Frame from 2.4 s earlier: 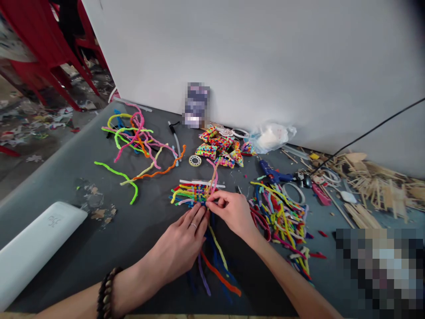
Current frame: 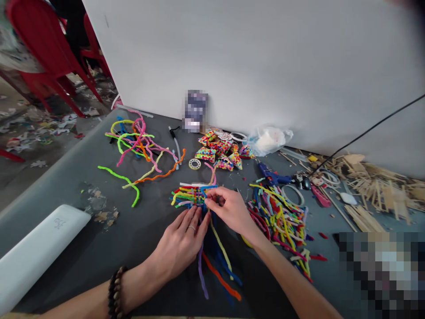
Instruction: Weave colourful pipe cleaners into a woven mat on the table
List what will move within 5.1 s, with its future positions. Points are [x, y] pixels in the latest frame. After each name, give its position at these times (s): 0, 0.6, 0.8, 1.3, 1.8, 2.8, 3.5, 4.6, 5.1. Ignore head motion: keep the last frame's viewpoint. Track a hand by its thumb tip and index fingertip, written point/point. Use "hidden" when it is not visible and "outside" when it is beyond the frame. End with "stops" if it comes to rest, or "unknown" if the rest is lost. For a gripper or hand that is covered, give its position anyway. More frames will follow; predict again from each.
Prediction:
left hand: [195, 232]/[209, 213] [196, 232]/[208, 215] [195, 235]/[206, 215] [193, 231]/[204, 217] [184, 226]/[201, 215] [190, 225]/[199, 216] [189, 226]/[198, 219] [189, 229]/[200, 213] [191, 235]/[203, 219]
right hand: [207, 199]/[205, 198] [207, 202]/[206, 199] [207, 206]/[205, 206] [206, 205]/[204, 207] [202, 228]/[201, 224] [206, 246]/[203, 244] [207, 197]/[206, 199] [200, 199]/[200, 202] [200, 204]/[200, 205]

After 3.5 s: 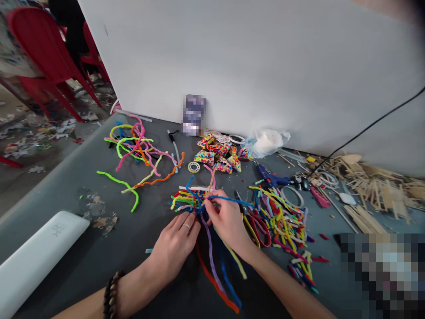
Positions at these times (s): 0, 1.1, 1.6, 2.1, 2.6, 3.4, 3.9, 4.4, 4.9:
left hand: [190, 230]/[198, 223] [189, 233]/[201, 217] [192, 240]/[204, 223] [184, 214]/[191, 213] [189, 214]/[192, 215] stops
right hand: [207, 201]/[206, 202] [200, 202]/[200, 206] [200, 208]/[200, 209] [199, 214]/[196, 214] [196, 235]/[194, 228] [198, 220]/[196, 223] [199, 207]/[197, 205] [196, 208]/[192, 207] [199, 206]/[192, 204]

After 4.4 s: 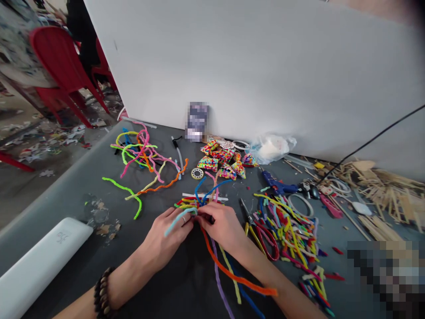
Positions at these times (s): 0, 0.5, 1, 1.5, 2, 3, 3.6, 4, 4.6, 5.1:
left hand: [190, 224]/[194, 226] [190, 223]/[193, 226] [187, 221]/[196, 221] [197, 246]/[215, 239] [204, 245]/[214, 242] [204, 249]/[212, 247] [202, 247]/[215, 238] [200, 250]/[218, 236] [197, 254]/[220, 239] [195, 257]/[219, 239]
right hand: [199, 217]/[195, 215] [202, 214]/[195, 212] [205, 211]/[203, 210] [226, 249]/[215, 237] [226, 248]/[219, 237] [230, 248]/[217, 235] [225, 252]/[216, 232] [221, 255]/[209, 242] [232, 238]/[218, 230] [225, 200]/[209, 200]

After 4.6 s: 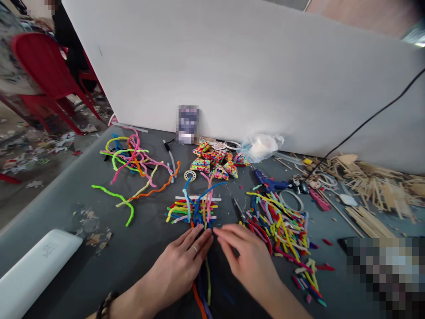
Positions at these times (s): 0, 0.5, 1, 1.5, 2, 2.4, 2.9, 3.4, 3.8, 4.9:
left hand: [191, 257]/[213, 240] [189, 259]/[213, 239] [191, 259]/[214, 239] [190, 259]/[212, 240] [189, 261]/[213, 240] [193, 260]/[213, 240] [206, 262]/[215, 239] stops
right hand: [224, 237]/[211, 231] [218, 200]/[202, 201] [209, 196]/[198, 199] [208, 192]/[193, 196] [235, 200]/[213, 197] [247, 219]/[246, 223] [252, 241]/[259, 246] [258, 249]/[255, 241] [259, 249]/[252, 243] unknown

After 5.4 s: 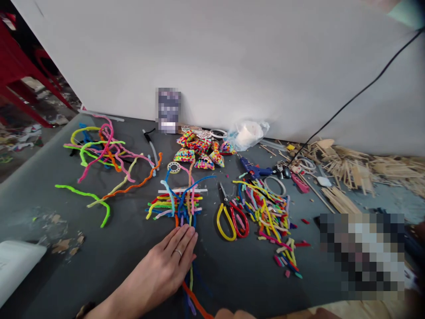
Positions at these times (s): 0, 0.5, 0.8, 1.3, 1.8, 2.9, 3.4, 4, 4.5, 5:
short yellow pipe cleaner: [251, 186] [251, 186] [251, 186] [251, 186] [264, 180] [182, 219] stops
left hand: [193, 256]/[200, 237] [187, 253]/[201, 237] [181, 251]/[198, 236] [186, 256]/[199, 236] [182, 254]/[198, 236] [190, 257]/[195, 236] [189, 255]/[195, 237] [187, 255]/[195, 236] [188, 255]/[198, 233] [192, 253]/[197, 226]

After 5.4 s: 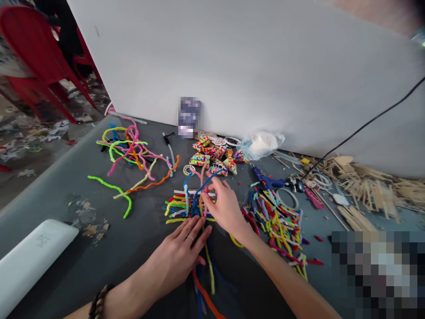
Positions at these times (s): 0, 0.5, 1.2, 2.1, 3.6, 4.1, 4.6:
left hand: [200, 251]/[211, 229] [202, 252]/[212, 229] [204, 253]/[211, 228] [201, 256]/[207, 240] [195, 256]/[214, 235] [198, 255]/[215, 233] [199, 256]/[212, 234]
right hand: [206, 191]/[204, 180] [233, 172]/[233, 154] [209, 210]/[210, 213] [214, 232]/[208, 232] [204, 198]/[202, 190] [207, 205]/[207, 203] [209, 218]/[211, 219]

